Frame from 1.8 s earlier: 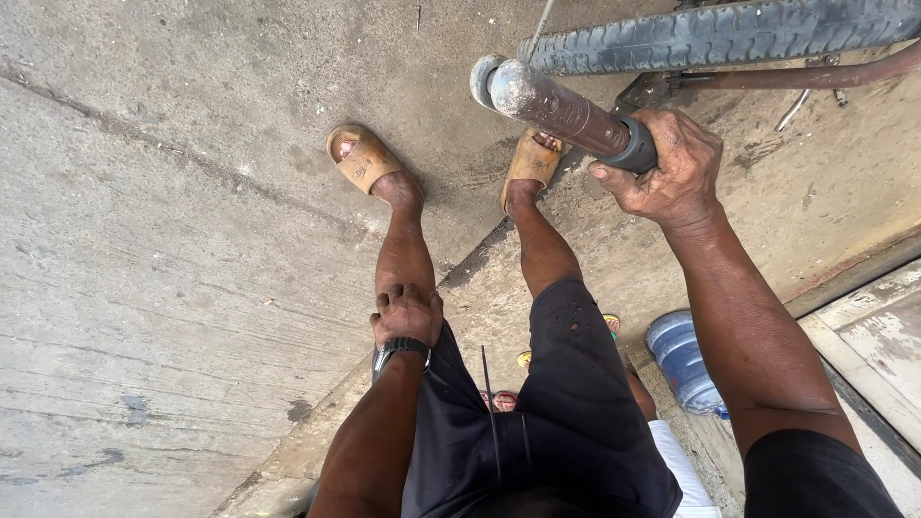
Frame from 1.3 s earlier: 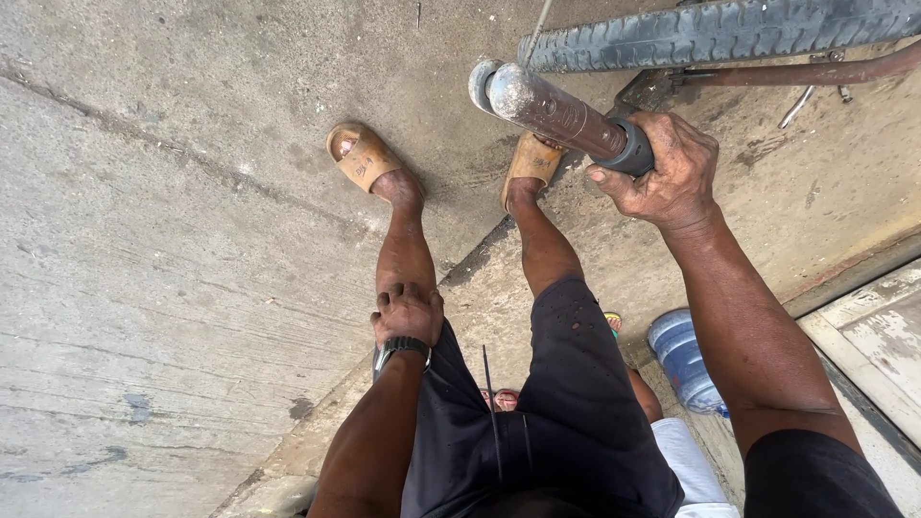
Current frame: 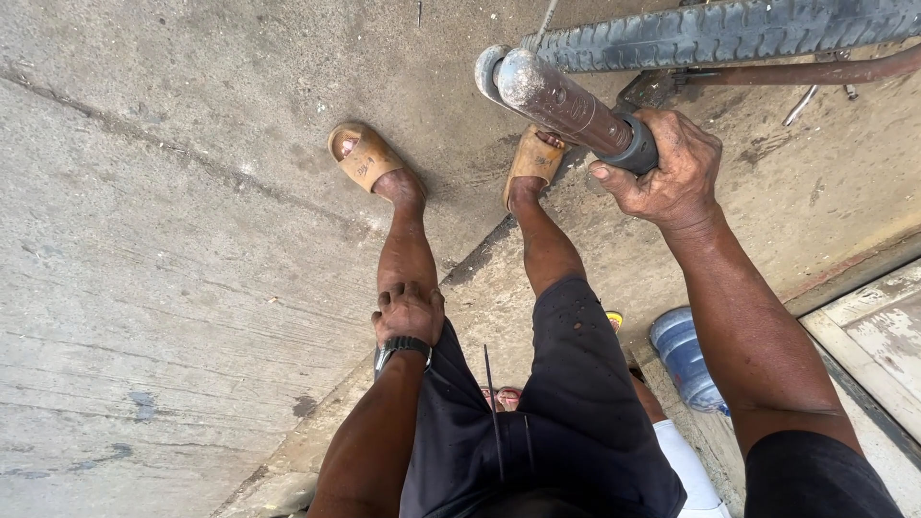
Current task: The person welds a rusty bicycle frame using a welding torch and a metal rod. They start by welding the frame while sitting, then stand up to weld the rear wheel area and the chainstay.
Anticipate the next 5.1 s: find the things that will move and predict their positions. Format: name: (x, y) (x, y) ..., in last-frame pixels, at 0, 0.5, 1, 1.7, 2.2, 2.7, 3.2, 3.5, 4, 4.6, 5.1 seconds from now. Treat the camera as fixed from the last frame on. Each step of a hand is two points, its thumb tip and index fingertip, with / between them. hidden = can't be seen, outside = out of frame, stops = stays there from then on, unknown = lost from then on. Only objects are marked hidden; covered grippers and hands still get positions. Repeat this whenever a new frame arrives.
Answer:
welding electrode holder with rod: (576, 112) (577, 114) (599, 106) (606, 121) (608, 106) (629, 107) (741, 125) (573, 175) (597, 131) (603, 117) (584, 113)
right hand: (593, 170)/(627, 122) (596, 170)/(627, 126) (607, 173)/(632, 134) (613, 183)/(637, 136) (614, 176)/(639, 119) (627, 177)/(642, 129) (659, 191)/(683, 170) (583, 188)/(626, 157) (600, 166)/(638, 135) (605, 159)/(646, 129) (594, 151)/(640, 122)

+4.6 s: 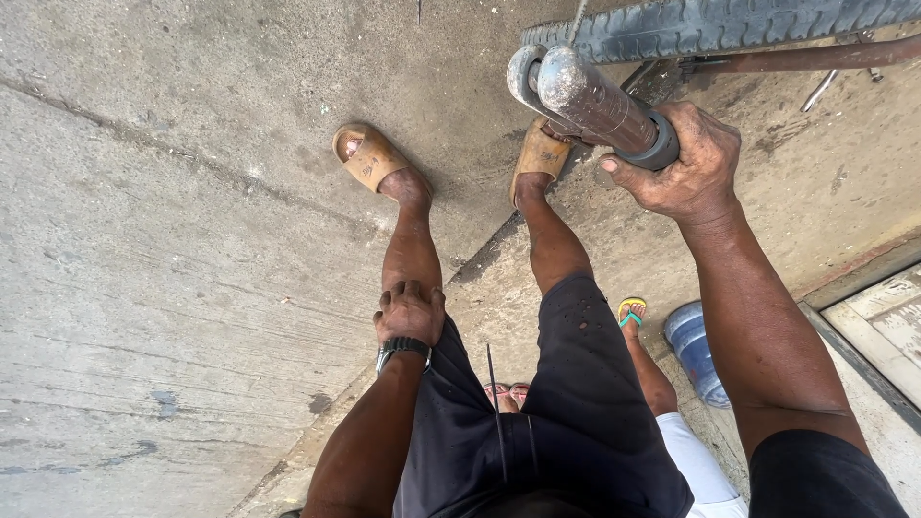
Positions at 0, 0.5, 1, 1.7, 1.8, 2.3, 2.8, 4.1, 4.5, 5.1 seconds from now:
welding electrode holder with rod: (604, 112) (585, 108) (569, 108) (556, 96) (556, 97) (572, 136) (573, 96) (578, 96) (578, 88) (579, 74)
right hand: (607, 156)/(649, 123) (596, 148)/(643, 115) (584, 139)/(634, 105) (584, 126)/(628, 102) (584, 128)/(628, 102) (583, 149)/(628, 108) (584, 136)/(635, 92) (588, 136)/(641, 96) (588, 134)/(640, 92) (596, 121)/(648, 79)

